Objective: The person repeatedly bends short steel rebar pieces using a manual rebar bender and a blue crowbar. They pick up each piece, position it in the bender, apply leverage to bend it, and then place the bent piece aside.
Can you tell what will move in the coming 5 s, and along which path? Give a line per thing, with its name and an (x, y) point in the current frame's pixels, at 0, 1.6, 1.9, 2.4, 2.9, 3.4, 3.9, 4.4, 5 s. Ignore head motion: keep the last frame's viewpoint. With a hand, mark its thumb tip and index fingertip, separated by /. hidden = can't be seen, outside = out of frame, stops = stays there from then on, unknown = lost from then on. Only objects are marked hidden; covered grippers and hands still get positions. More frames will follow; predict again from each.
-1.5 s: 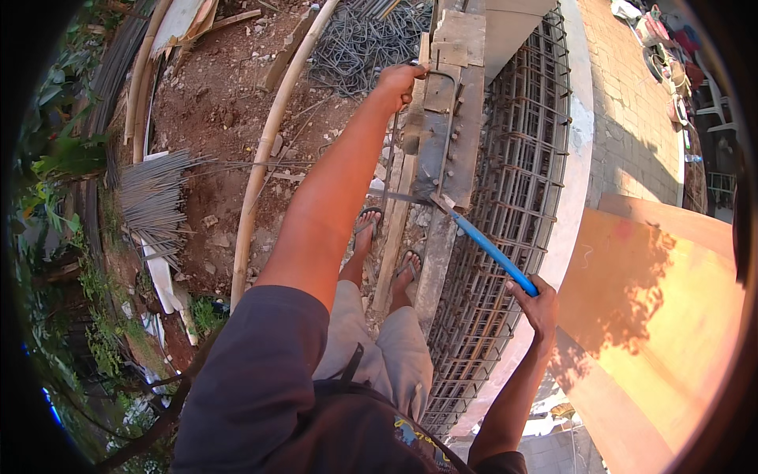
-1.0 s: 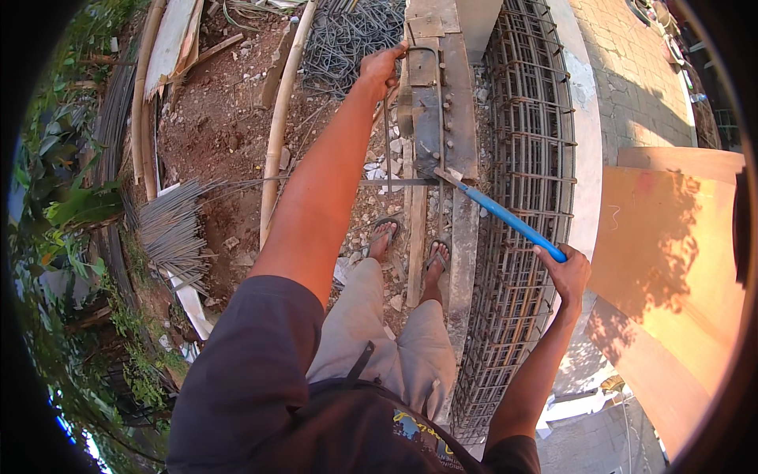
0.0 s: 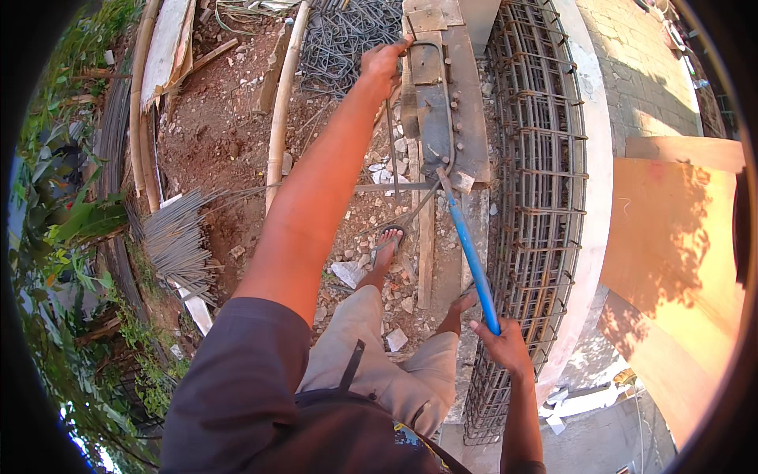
blue rebar bending lever: (470, 252) (428, 251) (402, 253) (391, 228) (476, 297) (487, 282) (506, 250) (523, 219) (518, 224)
short steel rebar piece: (450, 113) (450, 107) (450, 104) (444, 103) (422, 92) (401, 124) (390, 118) (384, 115) (390, 111)
left hand: (411, 38)/(405, 52) (411, 43)/(403, 58) (411, 37)/(405, 53) (405, 39)/(397, 54) (325, 56)/(347, 64) (326, 163)/(337, 155) (328, 135)/(338, 145) (339, 118)/(338, 133) (346, 115)/(345, 132)
right hand: (475, 325)/(489, 338) (406, 309)/(412, 325) (354, 288)/(358, 307) (345, 279)/(348, 297) (435, 340)/(434, 351) (436, 330)/(436, 343) (520, 310)/(524, 326) (563, 255)/(572, 258) (557, 268)/(578, 290)

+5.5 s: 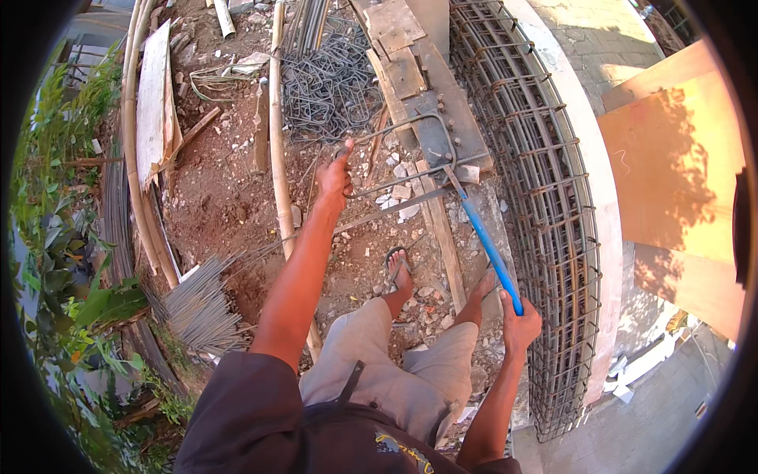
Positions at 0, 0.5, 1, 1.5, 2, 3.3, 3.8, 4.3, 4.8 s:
blue rebar bending lever: (487, 241) (485, 246) (478, 248) (468, 252) (423, 269) (555, 228) (539, 205) (516, 143) (512, 140)
short steel rebar piece: (391, 128) (381, 132) (383, 132) (384, 128) (382, 129) (403, 191) (427, 147) (440, 117) (442, 111)
left hand: (351, 145)/(345, 164) (342, 144)/(343, 163) (362, 142)/(346, 152) (376, 139)/(343, 151) (372, 136)/(352, 161) (356, 178)/(322, 187) (382, 126)/(360, 122) (390, 91)/(376, 97) (391, 71)/(393, 89)
right hand: (501, 296)/(513, 318) (514, 304)/(526, 317) (508, 306)/(522, 318) (491, 320)/(503, 333) (421, 336)/(435, 350) (505, 256)/(503, 248) (474, 237)/(480, 230) (472, 188)/(477, 184) (474, 189)/(481, 189)

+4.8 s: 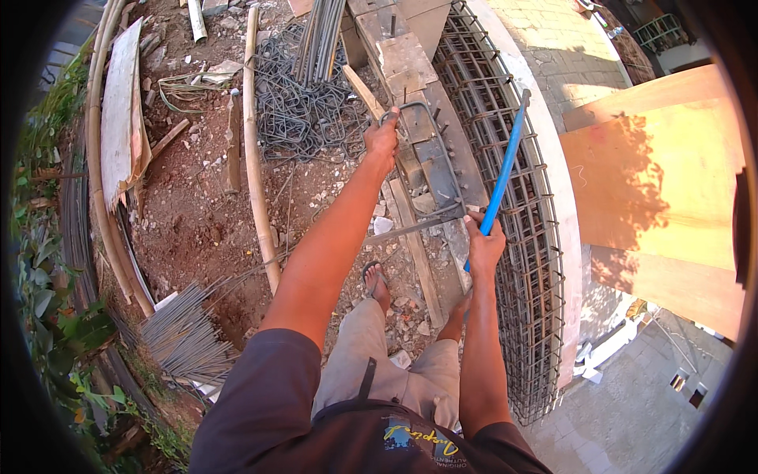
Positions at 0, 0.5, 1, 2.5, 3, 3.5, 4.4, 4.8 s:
blue rebar bending lever: (503, 180) (511, 254) (519, 220) (472, 269) (449, 272) (399, 305) (507, 300) (475, 328)
short steel rebar piece: (444, 152) (436, 153) (427, 150) (419, 149) (419, 149) (419, 166) (393, 316) hidden
left hand: (397, 108)/(396, 125) (394, 104)/(389, 119) (389, 101)/(383, 120) (378, 101)/(357, 115) (383, 99)/(373, 117) (380, 105)/(374, 123) (337, 278)/(350, 264) (208, 90)/(205, 107)
right hand: (471, 222)/(475, 221) (541, 285)/(551, 296) (563, 230)/(582, 238) (495, 313)/(504, 324) (474, 328)/(487, 336) (392, 353)/(409, 364) (481, 345)/(482, 355) (455, 359)/(459, 367)

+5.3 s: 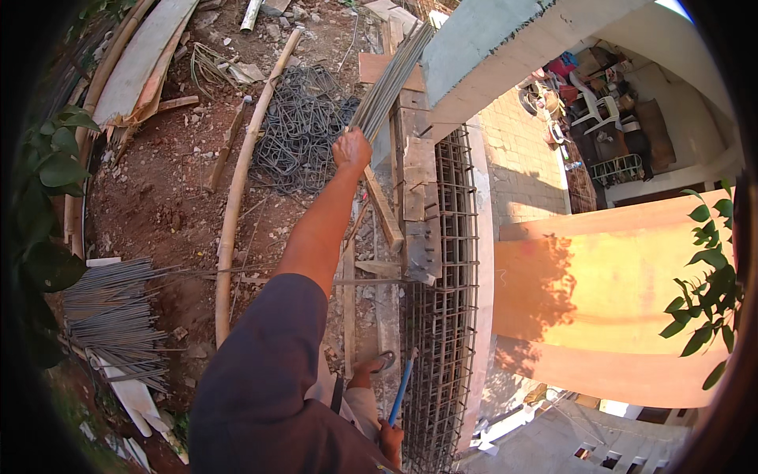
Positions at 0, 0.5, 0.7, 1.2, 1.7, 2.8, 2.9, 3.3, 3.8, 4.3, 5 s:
blue rebar bending lever: (402, 390) (391, 391) (387, 393) (388, 372) (410, 370) (461, 326) (458, 319) (458, 300) (464, 287) (456, 289) (450, 305)
second short steel rebar piece: hidden hidden hidden (377, 198) (430, 211) (419, 246) (416, 242) (417, 239) (420, 254) stops
left hand: (362, 144)/(356, 137) (366, 137)/(364, 136) (371, 137)/(366, 135) (383, 236)/(390, 246) (422, 320)/(430, 332) (421, 316)/(425, 327) (419, 316)/(422, 325) (420, 321)/(412, 317) (419, 320)/(422, 335) (415, 321)/(421, 337) (393, 348)/(393, 368)
right hand: (380, 419)/(382, 428) (376, 423)/(382, 431) (374, 425)/(382, 431) (382, 411)/(391, 416) (410, 394)/(417, 398) (466, 365)/(464, 370) (469, 354)/(468, 359) (475, 326)/(476, 333) (489, 303)/(495, 306) (484, 304)/(486, 304) (469, 330)/(475, 340)

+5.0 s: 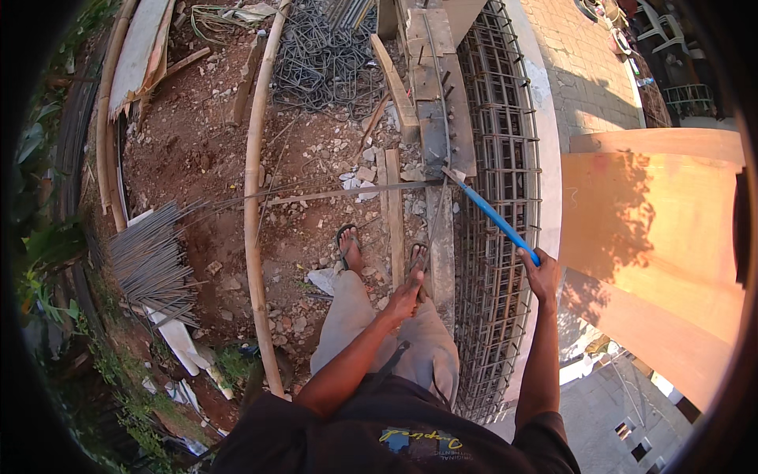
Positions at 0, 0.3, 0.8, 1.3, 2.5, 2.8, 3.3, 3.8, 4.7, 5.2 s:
blue rebar bending lever: (494, 216) (454, 239) (440, 250) (403, 235) (397, 247) (389, 231) (497, 241) (521, 265) (480, 223) (491, 215)
second short steel rebar piece: (449, 154) (450, 152) (440, 154) (438, 161) (445, 161) (443, 155) (506, 199) (467, 145) (443, 126) (436, 124)
left hand: (417, 271)/(419, 296) (350, 233)/(337, 252) (345, 231)/(331, 249) (318, 185)/(299, 196) (348, 179)/(322, 178) (347, 172)/(324, 167) (326, 225)/(286, 215) (325, 206)/(290, 209) (348, 130)/(324, 135) (346, 131)/(319, 137)
right hand: (518, 253)/(527, 268) (451, 283)/(448, 298) (439, 286)/(437, 307) (384, 279)/(376, 299) (384, 276)/(372, 297) (364, 268)/(350, 280) (459, 302)/(456, 305) (497, 286)/(488, 271) (451, 245)/(449, 246) (502, 265)/(506, 269)

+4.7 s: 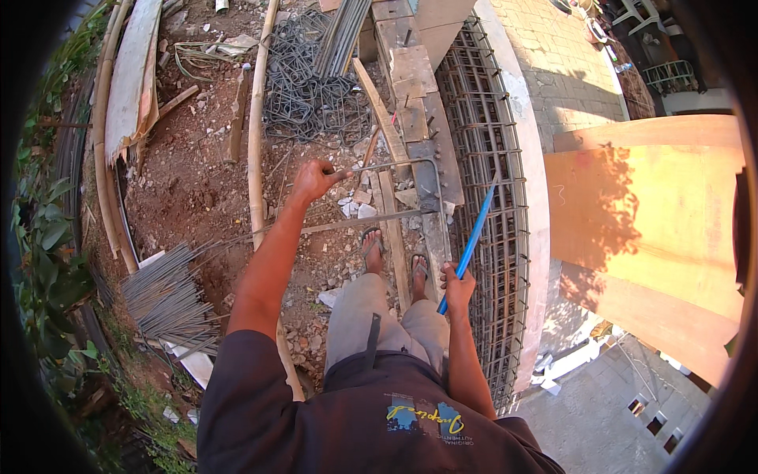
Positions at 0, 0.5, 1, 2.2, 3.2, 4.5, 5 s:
blue rebar bending lever: (471, 242) (480, 233) (486, 222) (439, 258) (434, 265) (403, 265) (444, 269)
second short steel rebar piece: (432, 161) (426, 158) (419, 156) (432, 157) (428, 156) (431, 159) (415, 183)
left hand: (349, 174)/(327, 178) (347, 174)/(323, 181) (342, 174)/(317, 177) (390, 246)/(383, 258) (384, 242)/(371, 250) (377, 198)/(386, 161) (397, 211)/(396, 203)
right hand: (448, 264)/(447, 264) (494, 276)/(498, 278) (520, 239)/(526, 236) (448, 293)/(453, 307) (436, 305)/(436, 315) (375, 298)/(370, 313) (425, 316)/(430, 324)

